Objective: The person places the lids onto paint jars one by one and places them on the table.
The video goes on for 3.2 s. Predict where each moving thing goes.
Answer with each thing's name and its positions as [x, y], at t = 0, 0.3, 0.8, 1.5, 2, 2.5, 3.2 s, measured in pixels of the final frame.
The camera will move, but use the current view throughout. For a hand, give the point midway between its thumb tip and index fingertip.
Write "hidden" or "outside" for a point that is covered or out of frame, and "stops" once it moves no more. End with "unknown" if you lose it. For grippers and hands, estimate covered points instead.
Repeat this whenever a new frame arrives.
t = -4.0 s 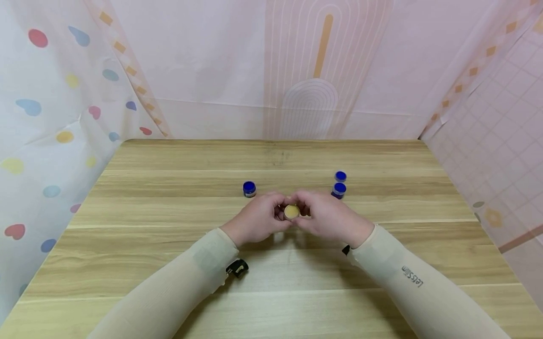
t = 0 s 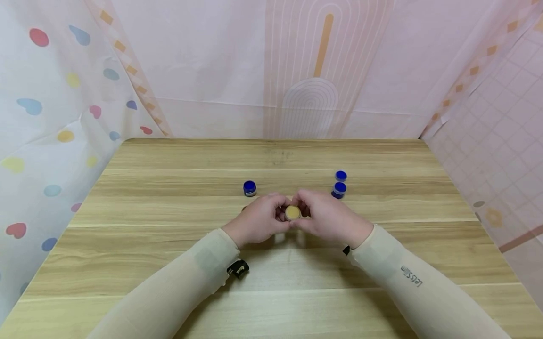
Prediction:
small yellow paint jar with yellow lid: [293, 214] [292, 213] [291, 213] [290, 213] [292, 215] [292, 215] [306, 202]
left hand: [281, 219] [281, 216] [281, 216] [280, 216] [281, 217] [281, 218] [271, 200]
right hand: [279, 216] [278, 215] [278, 216] [276, 213] [278, 216] [278, 216] [294, 203]

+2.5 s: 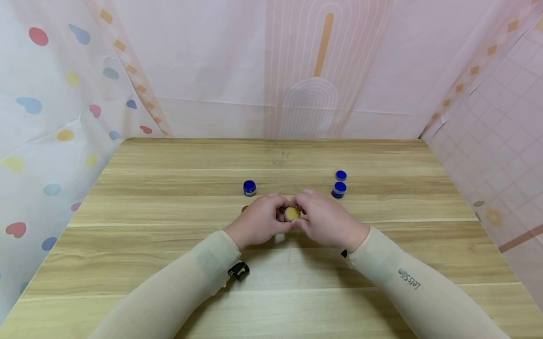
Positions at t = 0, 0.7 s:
small yellow paint jar with yellow lid: [292, 215] [307, 202]
left hand: [281, 218] [271, 200]
right hand: [278, 216] [294, 203]

